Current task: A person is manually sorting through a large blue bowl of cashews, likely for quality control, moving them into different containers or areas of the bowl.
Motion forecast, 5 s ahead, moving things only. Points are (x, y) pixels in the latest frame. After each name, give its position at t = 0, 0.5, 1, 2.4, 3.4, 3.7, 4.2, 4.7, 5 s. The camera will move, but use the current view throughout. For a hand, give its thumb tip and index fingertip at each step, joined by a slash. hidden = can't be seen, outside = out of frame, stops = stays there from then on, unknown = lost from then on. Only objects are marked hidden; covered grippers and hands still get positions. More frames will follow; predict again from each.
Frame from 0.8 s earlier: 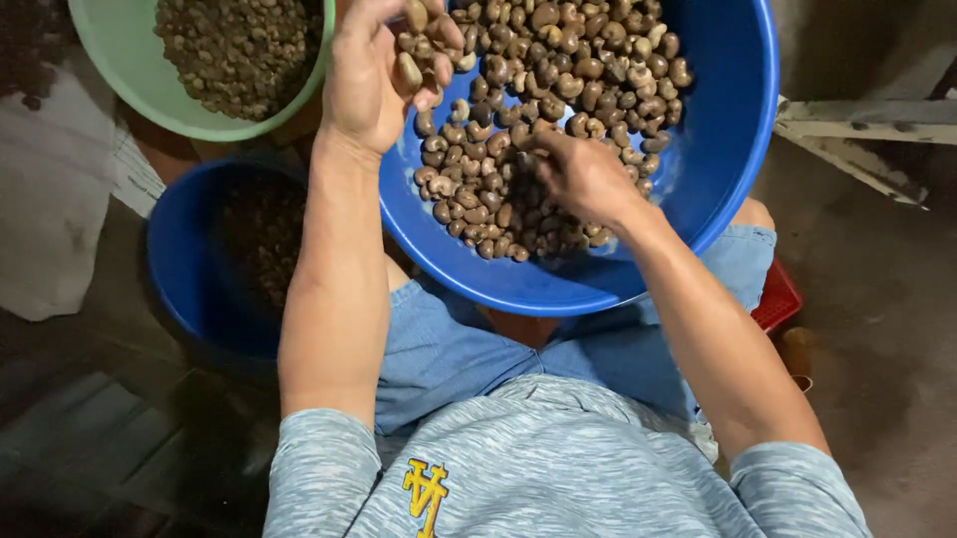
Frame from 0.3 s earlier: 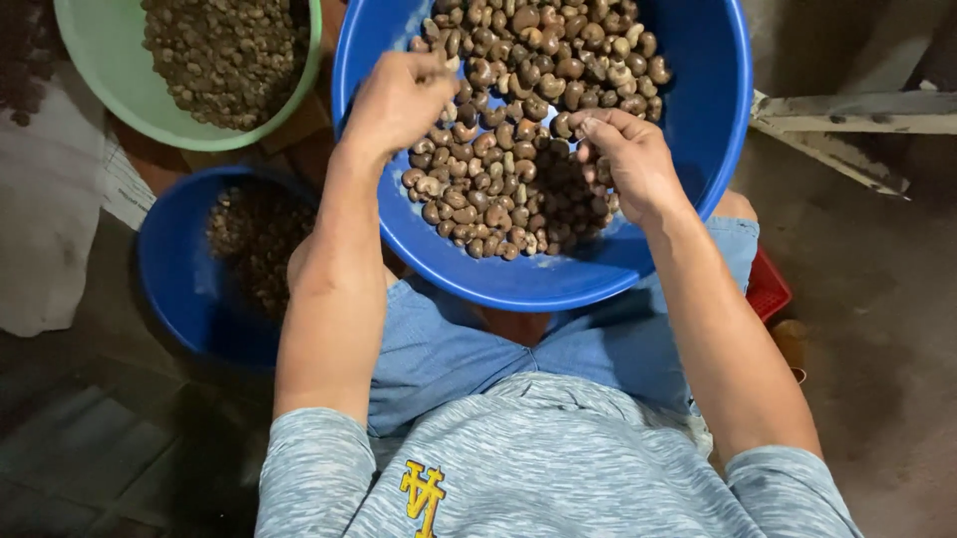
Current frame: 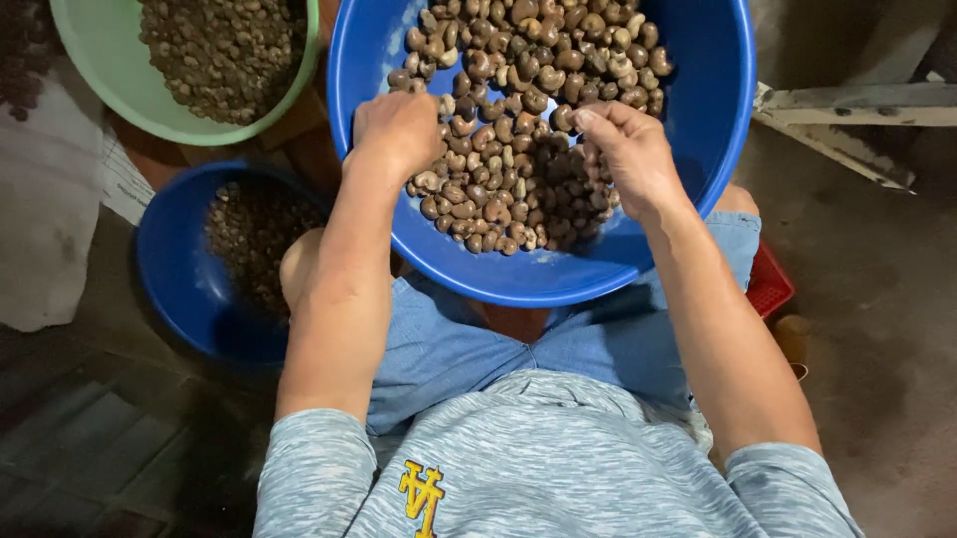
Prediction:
handful of cashews: hidden hidden (397, 74) hidden hidden hidden hidden (477, 114) (531, 125)
left hand: (411, 140)/(413, 139) (411, 150)/(410, 148) (394, 23)/(437, 19) (423, 128)/(431, 98) (421, 134)/(421, 126) (421, 133)/(421, 129) (423, 131)/(425, 132) (476, 130)/(468, 113) (541, 121)/(544, 106)
right hand: (583, 119)/(578, 120) (527, 160)/(529, 154) (515, 165)/(512, 118) (523, 115)/(518, 73) (494, 120)/(488, 106) (484, 126)/(474, 106) (467, 140)/(473, 128) (504, 104)/(495, 117) (530, 111)/(501, 109)

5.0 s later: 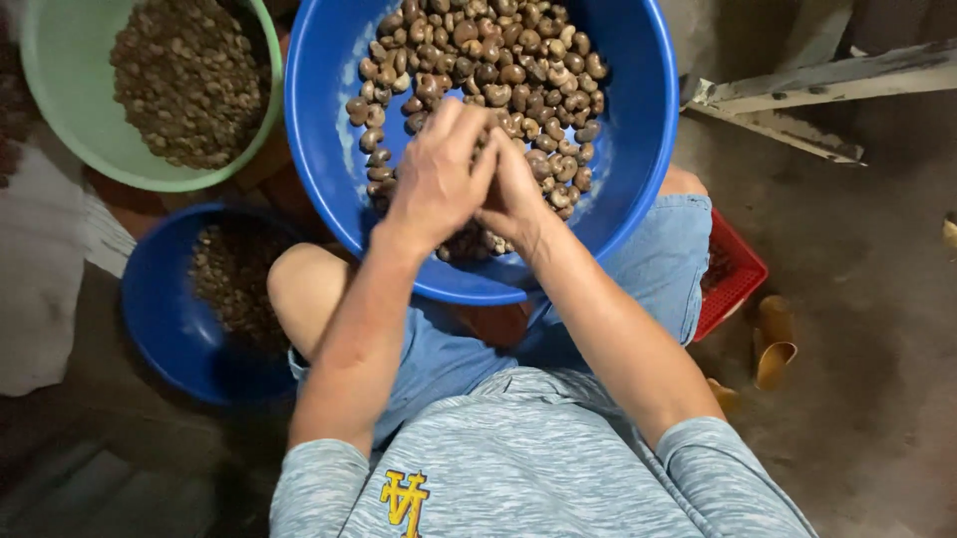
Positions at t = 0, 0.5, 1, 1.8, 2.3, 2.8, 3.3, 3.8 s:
handful of cashews: (483, 142) (549, 203) (702, 250) hidden hidden hidden hidden hidden
left hand: (490, 138)/(490, 123) (552, 211)/(562, 188) outside (506, 462)/(510, 455) (545, 210)/(551, 204) (476, 182)/(487, 176) (494, 187)/(501, 174) (453, 205)/(460, 204)
right hand: (482, 128)/(455, 129) (549, 158)/(529, 174) (738, 232)/(717, 229) (703, 248)/(691, 237) (656, 241)/(693, 218) (658, 242)/(695, 218) (567, 219)/(564, 206) (539, 188)/(544, 174)

